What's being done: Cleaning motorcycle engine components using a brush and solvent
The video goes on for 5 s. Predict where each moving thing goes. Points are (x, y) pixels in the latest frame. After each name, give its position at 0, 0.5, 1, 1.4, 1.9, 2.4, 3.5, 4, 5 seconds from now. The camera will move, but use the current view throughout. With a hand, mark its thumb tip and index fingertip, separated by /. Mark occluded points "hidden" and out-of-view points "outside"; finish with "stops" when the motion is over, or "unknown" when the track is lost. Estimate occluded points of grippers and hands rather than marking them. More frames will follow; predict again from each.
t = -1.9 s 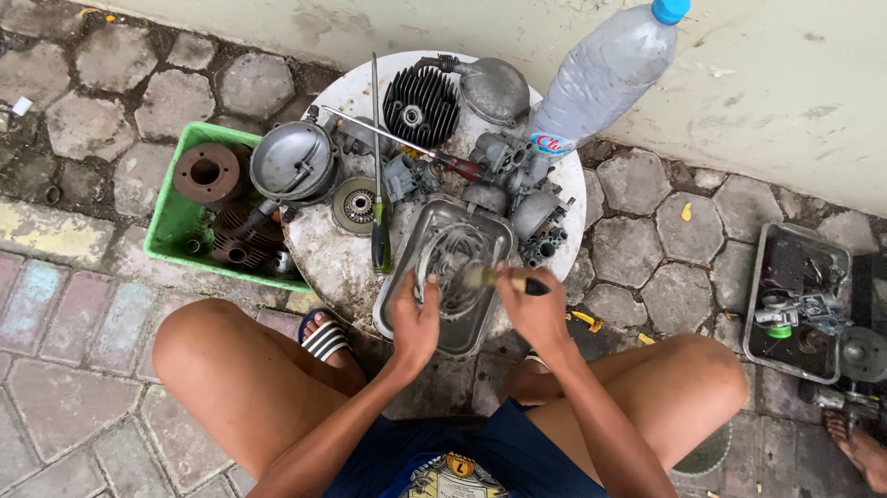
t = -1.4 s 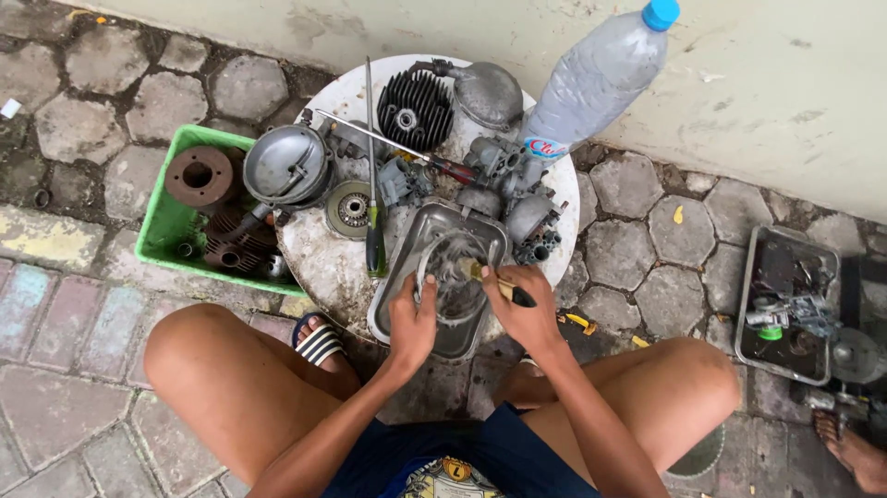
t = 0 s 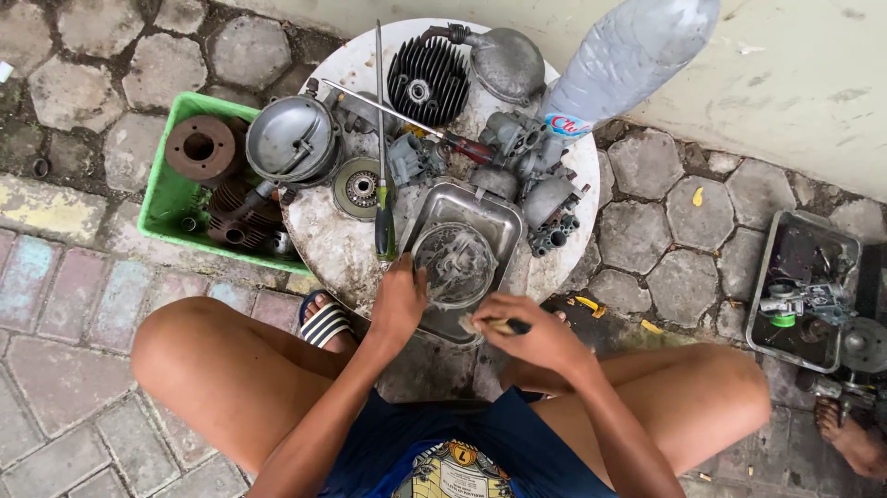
small paintbrush with black-tipped wooden handle: (495, 325) (517, 305) (468, 262) (475, 258) (470, 267) (466, 276) (474, 275) (476, 290) (505, 293)
left hand: (418, 269)/(406, 255) (432, 301)/(406, 271) (469, 320)/(405, 251) (466, 310)/(407, 248) (460, 310)/(408, 249) (460, 307)/(410, 247) (462, 304)/(406, 247) (457, 308)/(409, 250) (450, 304)/(406, 254)
right hand: (479, 329)/(470, 324) (495, 306)/(486, 300) (459, 266)/(452, 250) (467, 257)/(458, 235) (449, 269)/(442, 246) (442, 274)/(432, 261) (471, 275)/(467, 265) (457, 296)/(447, 285) (486, 292)/(478, 283)

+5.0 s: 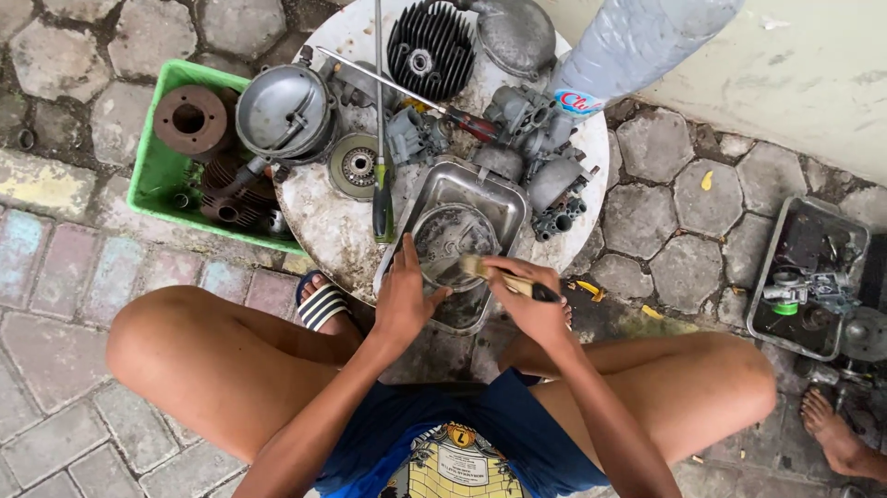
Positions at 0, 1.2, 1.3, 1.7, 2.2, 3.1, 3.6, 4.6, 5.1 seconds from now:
small paintbrush with black-tipped wooden handle: (509, 279) (482, 275) (488, 271) (505, 312) (508, 278) (456, 271) (480, 249) (467, 251) (469, 265)
right hand: (489, 278)/(481, 268) (463, 275)/(457, 269) (471, 277)/(466, 270) (489, 317)/(473, 306) (486, 273)/(481, 264) (434, 271)/(432, 259) (456, 243)/(446, 217) (440, 255)/(436, 241) (452, 273)/(444, 267)

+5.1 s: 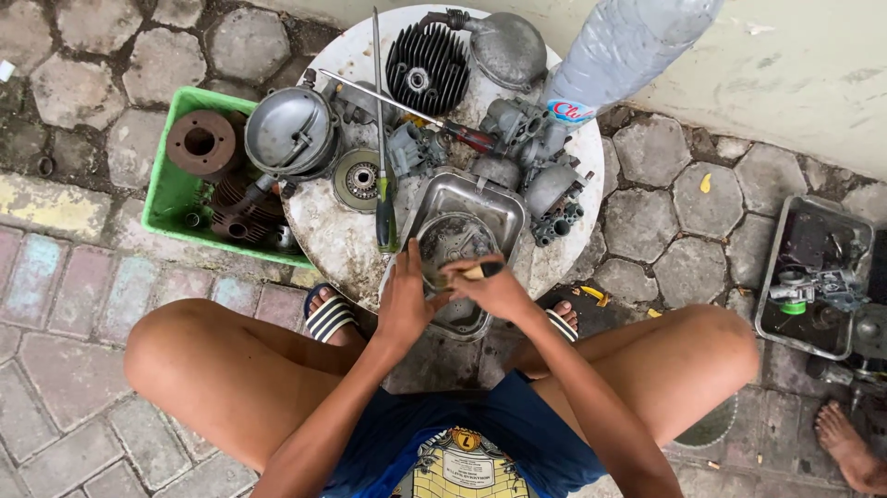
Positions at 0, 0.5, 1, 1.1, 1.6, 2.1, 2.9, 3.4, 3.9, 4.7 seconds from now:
small paintbrush with black-tipped wooden handle: (470, 273) (489, 259) (483, 277) (484, 273) (496, 325) (495, 316) (476, 261) (483, 244) (467, 261) (470, 263)
right hand: (453, 281)/(445, 274) (473, 263)/(469, 263) (459, 284)/(449, 276) (470, 275)/(460, 267) (489, 334)/(478, 328) (486, 326)/(465, 309) (465, 267)/(475, 241) (471, 243)/(466, 219) (445, 262)/(441, 247) (462, 273)/(456, 264)

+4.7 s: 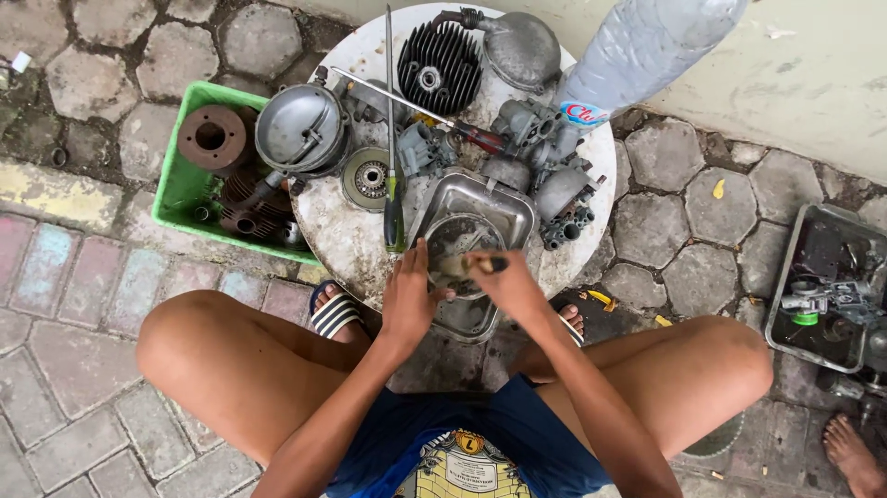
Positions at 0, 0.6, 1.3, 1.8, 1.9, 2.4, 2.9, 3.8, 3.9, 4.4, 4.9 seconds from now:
small paintbrush with black-tipped wooden handle: (477, 266) (495, 265) (515, 263) (501, 327) (506, 322) (522, 299) (488, 287) (494, 271) (498, 270) (489, 278) (492, 275)
right hand: (469, 276)/(463, 266) (479, 278)/(481, 274) (504, 260)/(494, 250) (493, 324)/(482, 301) (493, 320)/(497, 315) (510, 289)/(509, 322) (474, 283)/(482, 318) (480, 266)/(491, 296) (486, 265)/(499, 295) (475, 273)/(483, 299) (484, 272)/(494, 295)

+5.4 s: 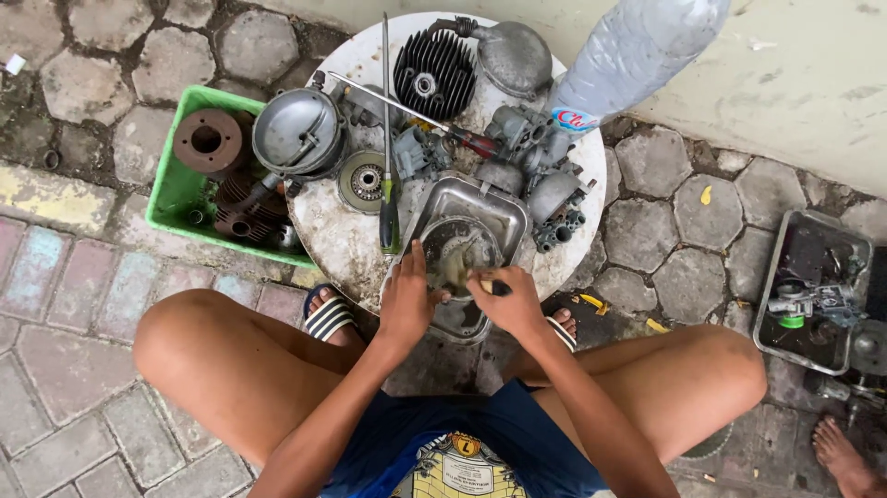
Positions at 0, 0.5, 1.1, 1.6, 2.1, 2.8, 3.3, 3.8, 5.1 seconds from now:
small paintbrush with black-tipped wooden handle: (480, 281) (487, 274) (482, 277) (490, 312) (477, 325) (480, 274) (473, 259) (464, 266) (470, 258)
right hand: (467, 269)/(483, 305) (482, 258)/(494, 295) (476, 261)/(484, 295) (477, 306)/(501, 330) (464, 325)/(481, 346) (469, 263)/(479, 295) (467, 254)/(474, 282) (453, 265)/(461, 293) (465, 242)/(472, 274)

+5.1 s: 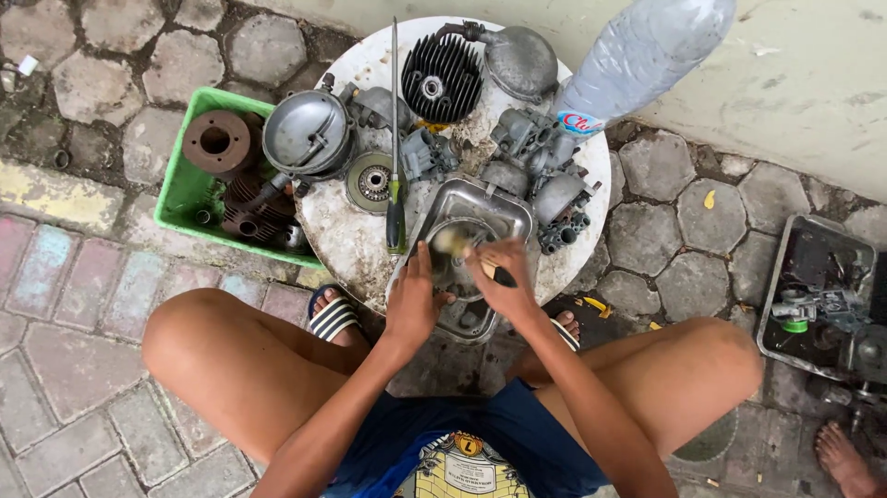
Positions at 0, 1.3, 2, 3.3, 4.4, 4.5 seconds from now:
small paintbrush with black-tipped wooden handle: (477, 259) (470, 270) (473, 272) (485, 268) (486, 268) (475, 278)
right hand: (472, 244)/(478, 275) (458, 269)/(455, 275) (455, 268)/(463, 296) (476, 257)/(491, 287) (467, 257)/(479, 277) (460, 272)/(470, 298)

